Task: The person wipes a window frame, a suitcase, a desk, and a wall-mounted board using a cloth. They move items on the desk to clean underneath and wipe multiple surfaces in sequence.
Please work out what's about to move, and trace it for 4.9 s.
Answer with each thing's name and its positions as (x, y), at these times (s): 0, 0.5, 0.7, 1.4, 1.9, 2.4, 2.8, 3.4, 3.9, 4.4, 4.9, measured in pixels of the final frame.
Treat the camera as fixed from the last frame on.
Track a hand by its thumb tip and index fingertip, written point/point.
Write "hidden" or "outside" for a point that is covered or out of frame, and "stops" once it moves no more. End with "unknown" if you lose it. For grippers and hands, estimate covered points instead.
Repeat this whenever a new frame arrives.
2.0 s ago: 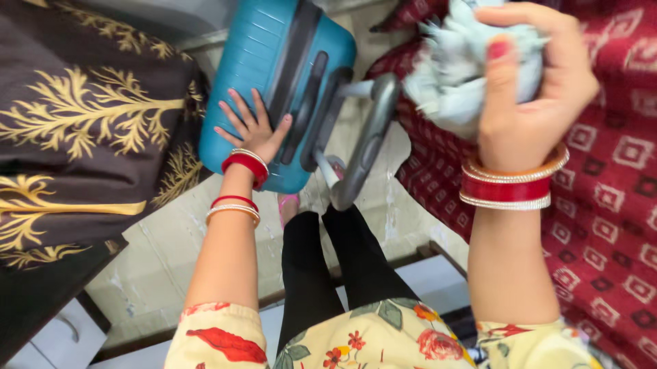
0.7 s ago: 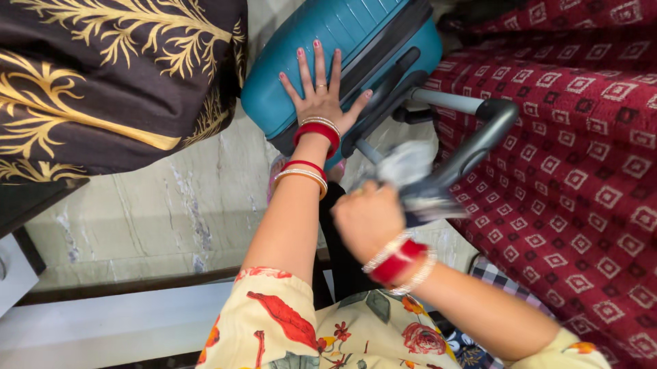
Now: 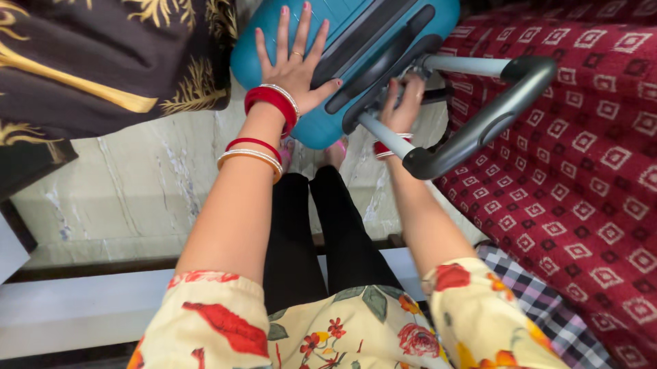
light blue patterned cloth: (406, 84) (420, 83) (381, 120) (371, 143) (374, 148) (352, 124) (463, 181) (386, 123) (382, 87) (371, 90) (359, 65)
teal suitcase: (344, 51) (360, 46) (361, 41) (343, 46) (330, 29) (364, 18) outside (393, 23) (357, 5) (336, 11) (315, 6)
left hand: (340, 83)/(327, 18) (339, 87)/(326, 22) (340, 88)/(328, 21) (341, 91)/(328, 24) (340, 93)/(327, 21) (336, 109)/(331, 21) (338, 109)/(333, 19) (341, 105)/(332, 22) (326, 88)/(291, 28) (322, 118)/(276, 77) (316, 108)/(264, 68)
right hand: (397, 78)/(405, 74) (402, 108)/(402, 96) (379, 126)/(378, 109) (391, 136)/(389, 124) (384, 160)/(410, 125) (361, 134)/(379, 106) (490, 134)/(482, 119) (391, 99)/(394, 98) (377, 69)/(387, 56) (365, 82)/(369, 63) (353, 56)/(360, 24)

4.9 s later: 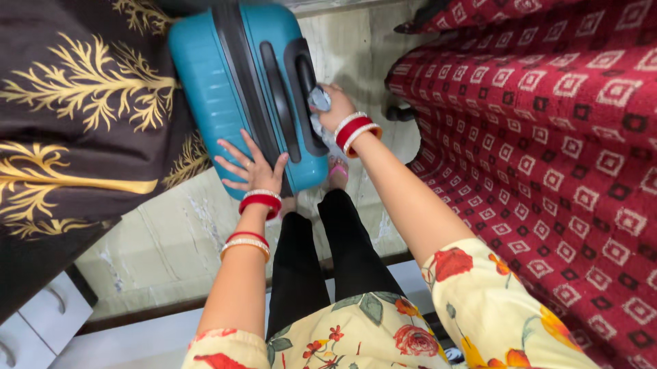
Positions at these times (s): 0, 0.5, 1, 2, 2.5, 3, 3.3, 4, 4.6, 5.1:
light blue patterned cloth: (321, 111) (350, 211) (460, 337) outside outside outside outside outside outside outside
teal suitcase: (251, 97) (267, 115) (323, 268) hidden hidden hidden hidden hidden hidden hidden
left hand: (291, 153)/(242, 131) (275, 173)/(261, 148) (437, 334)/(439, 302) outside outside outside outside outside outside outside
right hand: (314, 105)/(315, 79) (362, 197)/(366, 167) (483, 358)/(487, 333) outside outside outside outside outside outside outside

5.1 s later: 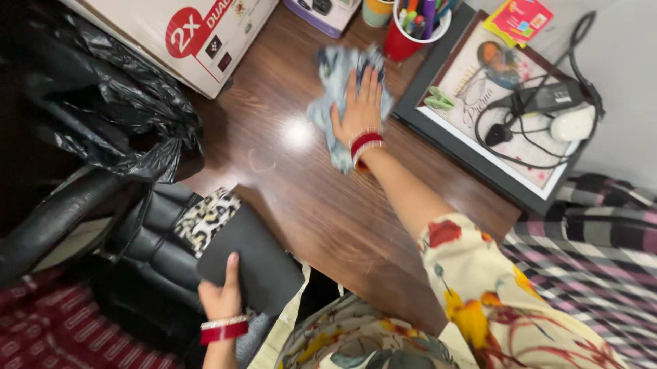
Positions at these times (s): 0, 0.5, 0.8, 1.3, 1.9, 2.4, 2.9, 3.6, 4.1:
light blue patterned cloth: (347, 100) (333, 80) (298, 65) (285, 223) (238, 169) (502, 252) (478, 200) (457, 245) (540, 265)
leopard-print pouch with black pad: (241, 251) (232, 268) (227, 269) (219, 266) (220, 274) (279, 205) (282, 210) (379, 204) (377, 242)
left hand: (233, 256)/(228, 250) (229, 279)/(223, 273) (227, 282)/(221, 275) (217, 267)/(211, 259) (217, 275)/(207, 268) (264, 201)/(257, 194) (264, 210)/(257, 201) (361, 225)/(344, 220) (369, 219)/(355, 212)
right hand: (334, 107)/(358, 70) (315, 79)/(341, 40) (283, 72)/(304, 28) (281, 250)/(247, 231) (246, 201)/(221, 167) (491, 250)/(517, 240) (445, 206)/(460, 183) (443, 279)/(439, 252) (554, 269)/(558, 256)

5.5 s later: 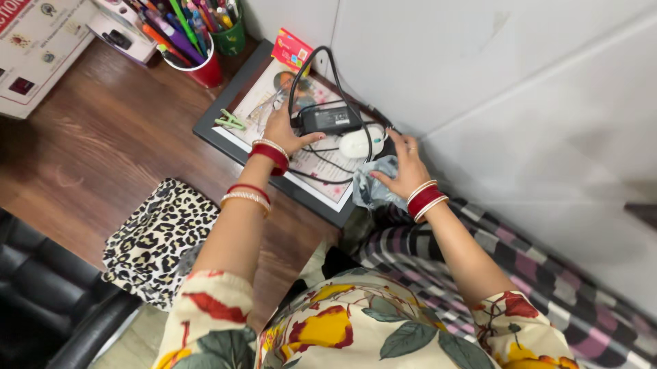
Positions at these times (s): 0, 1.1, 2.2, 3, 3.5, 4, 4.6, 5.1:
light blue patterned cloth: (375, 182) (279, 225) (196, 180) (239, 101) (151, 203) (183, 201) (306, 176) (303, 187)
black power adapter with cable: (330, 118) (200, 225) (225, 253) (156, 256) (151, 241) (162, 232) (146, 243) (148, 247)
white and teal mouse: (361, 141) (261, 212) (272, 215) stops
left hand: (319, 139)/(292, 94) (214, 257)/(180, 254) (215, 302)/(179, 281) (159, 305)/(97, 298) (130, 294)/(188, 278) (140, 285)/(181, 290) (164, 252)/(105, 257) (245, 140)/(237, 114)
right hand: (373, 175)/(390, 131) (265, 198)/(265, 190) (207, 140)/(207, 138) (270, 73)/(250, 65) (128, 197)/(130, 164) (181, 181)/(160, 156) (312, 176)/(313, 157) (317, 210)/(298, 196)

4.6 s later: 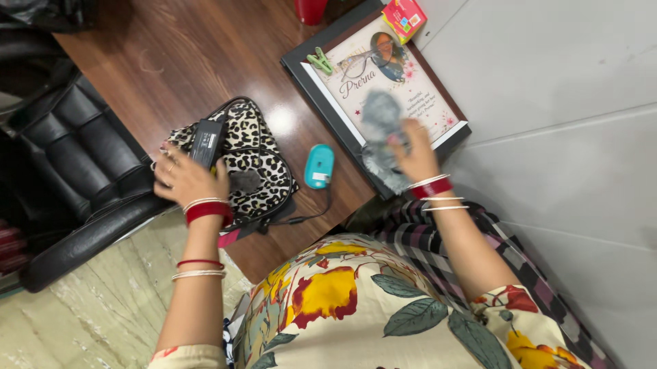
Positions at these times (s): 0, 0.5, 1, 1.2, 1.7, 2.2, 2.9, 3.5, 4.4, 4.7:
light blue patterned cloth: (382, 135) (370, 146) (372, 133) (417, 94) (345, 90) (422, 102) (451, 106) (433, 39) (467, 52) (427, 77)
thin-framed eyeglasses: (356, 65) (356, 65) (368, 56) (362, 59) (259, 74) stops
green clothes peg: (320, 62) (324, 65) (346, 62) (355, 60) (245, 85) (302, 86) (381, 89) (353, 112) (374, 121) (359, 100)
red and yellow sticky-note pack: (404, 17) (404, 17) (404, 17) (404, 17) (404, 17) (404, 17) (394, 89) (389, 95) (419, 103) (397, 108)
left hand: (223, 161)/(172, 145) (324, 85)/(327, 58) (363, 74)/(353, 49) (358, 78)/(346, 66) (255, 83)/(244, 83) (346, 38)/(347, 20) (397, 89)/(385, 81) (377, 104)/(378, 79) (393, 107)/(398, 88) (385, 95)/(386, 101)
right hand: (388, 137)/(395, 120) (375, 173)/(364, 153) (384, 157)/(373, 136) (413, 120)/(413, 96) (351, 115)/(333, 91) (420, 127)/(418, 100) (439, 111)/(449, 99) (459, 5)/(441, 13) (477, 60)/(474, 61) (409, 102)/(413, 67)

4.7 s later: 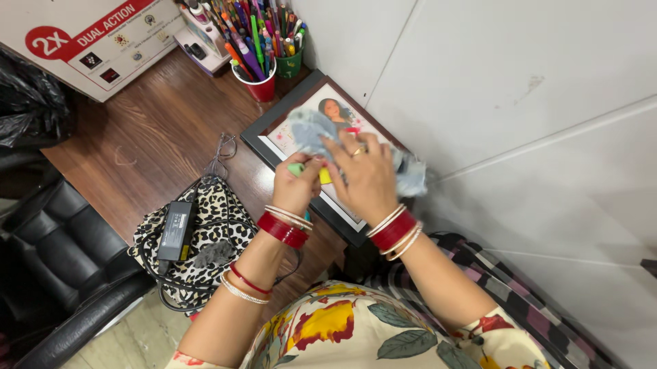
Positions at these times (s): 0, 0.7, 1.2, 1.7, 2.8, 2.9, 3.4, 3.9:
light blue patterned cloth: (344, 144) (349, 185) (296, 149) (357, 160) (324, 85) (325, 84) (402, 157) (416, 170)
green clothes peg: (296, 168) (268, 196) (306, 232) (200, 221) hidden hidden hidden hidden
red and yellow sticky-note pack: (331, 170) (277, 157) (294, 198) (226, 214) (220, 206) stops
farewell photo plaque: (334, 149) (334, 149) (334, 149) (334, 149) (334, 149) (334, 149) (334, 149) (344, 166)
left hand: (321, 159)/(323, 164) (264, 152)/(279, 162) (318, 198)/(320, 205) (204, 201)/(200, 193) (293, 176)/(280, 153) (293, 176)/(280, 154) (292, 169)/(277, 150) (279, 151)/(257, 151)
right hand: (334, 165)/(329, 138) (351, 194)/(346, 188) (294, 161)/(291, 151) (359, 146)/(353, 144) (317, 102)/(311, 81) (320, 103)/(318, 81) (395, 175)/(399, 152) (411, 191)/(416, 172)

